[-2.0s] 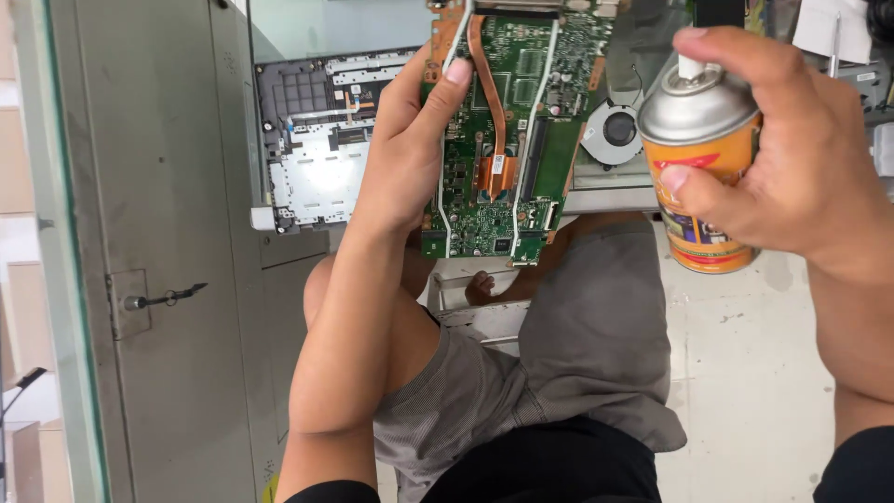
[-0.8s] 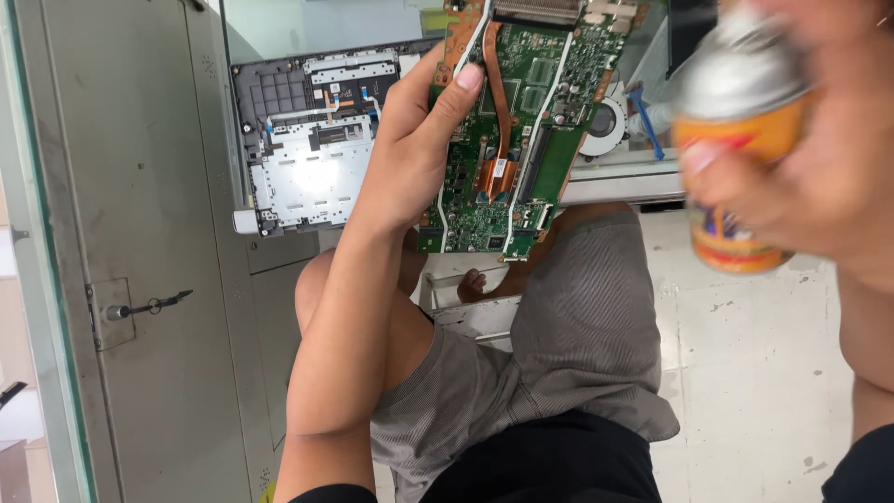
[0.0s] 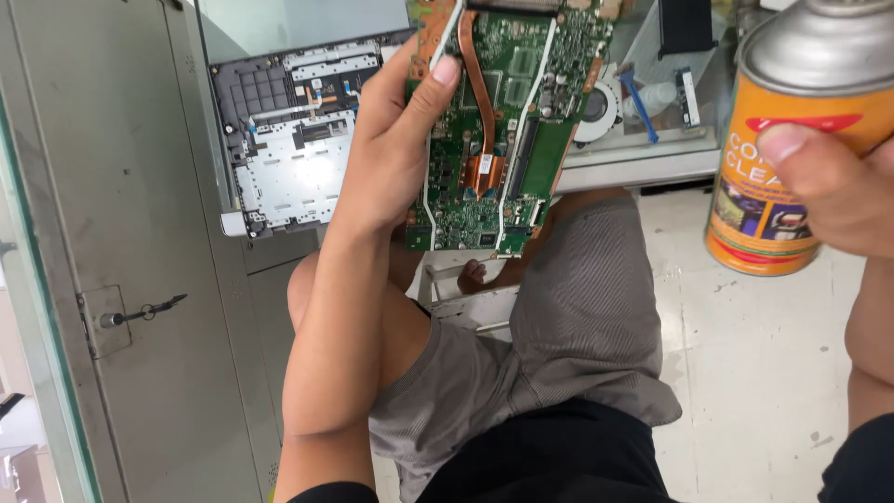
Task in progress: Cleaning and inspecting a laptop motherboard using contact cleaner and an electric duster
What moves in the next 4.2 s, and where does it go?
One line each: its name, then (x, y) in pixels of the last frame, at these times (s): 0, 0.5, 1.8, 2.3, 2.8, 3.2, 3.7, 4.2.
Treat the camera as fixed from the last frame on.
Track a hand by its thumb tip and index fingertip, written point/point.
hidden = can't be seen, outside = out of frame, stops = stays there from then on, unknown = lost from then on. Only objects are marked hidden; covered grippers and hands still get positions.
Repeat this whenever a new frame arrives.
green laptop motherboard: (506, 122) (504, 119) (503, 123) (471, 121) (439, 161) (460, 148) (474, 143) (469, 146)
orange contact cleaner spray can: (793, 137) (789, 143) (763, 160) hidden hidden hidden hidden hidden
small blue cleaning brush: (638, 103) (638, 103) (638, 103) (638, 103) (638, 103) (678, 69) (567, 96) (547, 109)
left hand: (449, 64)/(474, 22) (446, 61)/(476, 20) (446, 65)/(470, 29) (413, 76)/(418, 30) (411, 125)/(399, 85) (442, 140)/(432, 120) (462, 145)/(454, 125) (461, 151)/(453, 130)
right hand: (775, 123)/(780, 54) (772, 143)/(777, 64) (765, 131)/(780, 44) (823, 63)/(823, 48) unknown

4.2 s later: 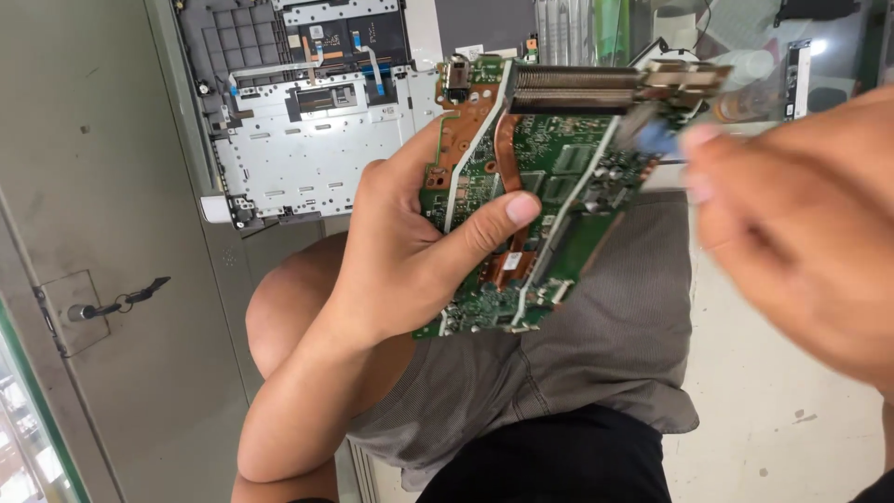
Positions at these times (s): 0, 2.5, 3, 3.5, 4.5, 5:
green laptop motherboard: (545, 189) (582, 216) (604, 220) (589, 224) (590, 232) (599, 245)
small blue cleaning brush: (665, 140) hidden hidden (848, 263) (814, 170) (825, 240)
left hand: (534, 199)/(521, 159) (550, 210)/(536, 172) (589, 220)/(574, 181) (572, 212)/(557, 168) (577, 236)/(572, 166) (588, 224)/(578, 181)

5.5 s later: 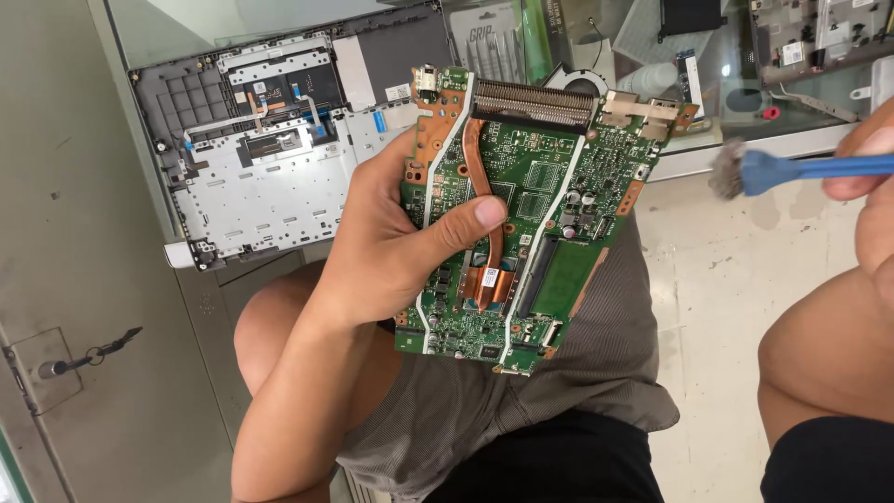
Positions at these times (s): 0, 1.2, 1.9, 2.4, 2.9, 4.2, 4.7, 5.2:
green laptop motherboard: (522, 217) (398, 127) (408, 106) (429, 105) (446, 103) (504, 146) (499, 170) (485, 176)
small blue cleaning brush: (807, 168) outside (569, 37) stops
black electric air duster: hidden outside outside outside outside outside (748, 241) (760, 246)
left hand: (498, 199)/(490, 152) (369, 86)/(331, 49) (375, 58)/(330, 10) (392, 39)/(365, 6) (419, 39)/outside (502, 74)/(493, 31) (506, 101)/(498, 38) (481, 108)/(476, 75)
right hand: (863, 154)/(850, 183) (615, 0)/outside outside outside outside outside (804, 298)/(715, 241) (822, 311)/(723, 240)

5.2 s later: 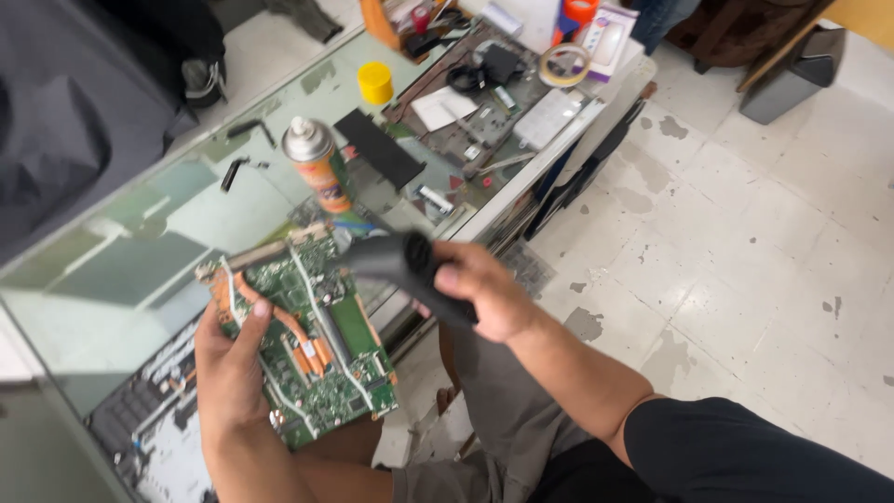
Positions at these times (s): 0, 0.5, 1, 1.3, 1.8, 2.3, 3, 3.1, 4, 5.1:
green laptop motherboard: (299, 333) (300, 327) (271, 333) (271, 330) (267, 337) (267, 340) (253, 353) (258, 349) (232, 367) (235, 365)
black electric air duster: (412, 271) (439, 229) (456, 248) (441, 260) (450, 266) (468, 244) (554, 288) (541, 291) (508, 299) (505, 298)
left hand: (264, 303)/(256, 290) (259, 307)/(250, 267) (239, 320)/(246, 294) (237, 319)/(245, 290) (236, 324)/(243, 302) (220, 329)/(238, 298) (213, 342)/(226, 310) (217, 339)/(233, 297) (195, 360)/(228, 330) (203, 358)/(233, 325)
right hand: (439, 281)/(403, 279) (469, 248)/(428, 227) (479, 277)/(444, 224) (467, 292)/(438, 260) (476, 294)/(440, 246) (498, 274)/(457, 215) (591, 382)/(562, 306) (561, 379)/(557, 304) (526, 371)/(514, 311) (517, 366)/(512, 312)

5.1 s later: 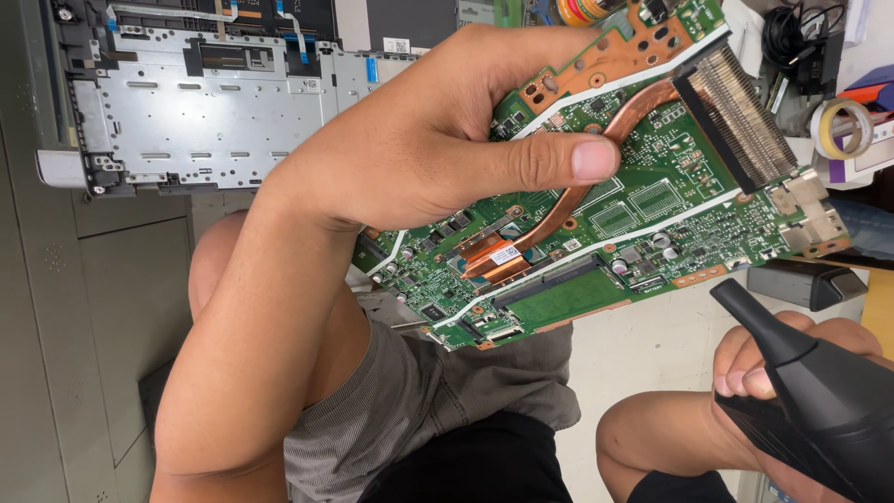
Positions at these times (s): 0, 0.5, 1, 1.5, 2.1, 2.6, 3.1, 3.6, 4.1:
green laptop motherboard: (601, 203) (594, 199) (595, 197) (598, 198) (600, 196) (576, 116) (544, 74) (550, 49) (503, 59)
black electric air duster: (817, 394) (832, 385) (828, 382) (828, 381) (823, 379) (687, 242) (617, 230) (645, 209) (618, 219)
left hand: (613, 156)/(638, 135) (614, 160)/(614, 160) (616, 163)/(641, 143) (617, 161)/(617, 160) (627, 162)/(669, 132) (556, 10)/outside outside outside outside
right hand: outside/(752, 383) (869, 499)/(768, 375) outside/(768, 373) outside/(763, 372) outside/(750, 374) (714, 309)/(687, 213) (639, 281)/(615, 217) (659, 263)/(620, 199) (628, 267)/(604, 208)

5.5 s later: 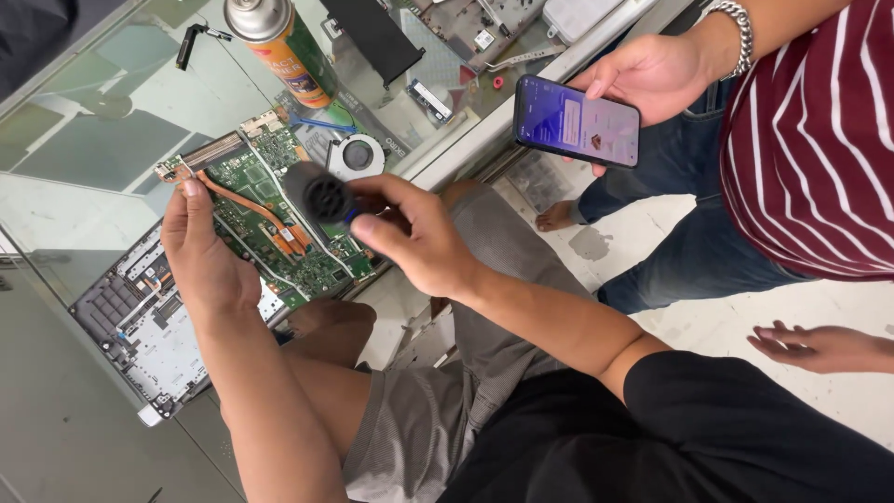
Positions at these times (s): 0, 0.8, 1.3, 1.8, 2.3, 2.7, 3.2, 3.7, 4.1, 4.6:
green laptop motherboard: (265, 212) (261, 225) (248, 231) (253, 234) (245, 237) (245, 237) (249, 234) (268, 216) (285, 218) (242, 238)
black electric air duster: (332, 200) (351, 205) (344, 211) (354, 168) (355, 188) (333, 196) (320, 202) (339, 198) (345, 197) (503, 56)
left hand: (190, 181)/(208, 181) (189, 192)/(219, 185) (178, 194)/(216, 209) (176, 198)/(213, 208) (168, 199)/(191, 232) (169, 199)/(199, 223) (170, 198)/(206, 212) (190, 180)/(222, 166) (216, 172)/(239, 160) (160, 202)/(189, 198)
right hand: (359, 222)/(344, 195) (373, 222)/(359, 196) (362, 226)/(348, 200) (380, 179)/(369, 180) (377, 205)/(364, 187) (350, 217)/(343, 192) (335, 223)/(333, 198) (360, 220)/(360, 191) (374, 226)/(362, 188) (499, 77)/(522, 40)

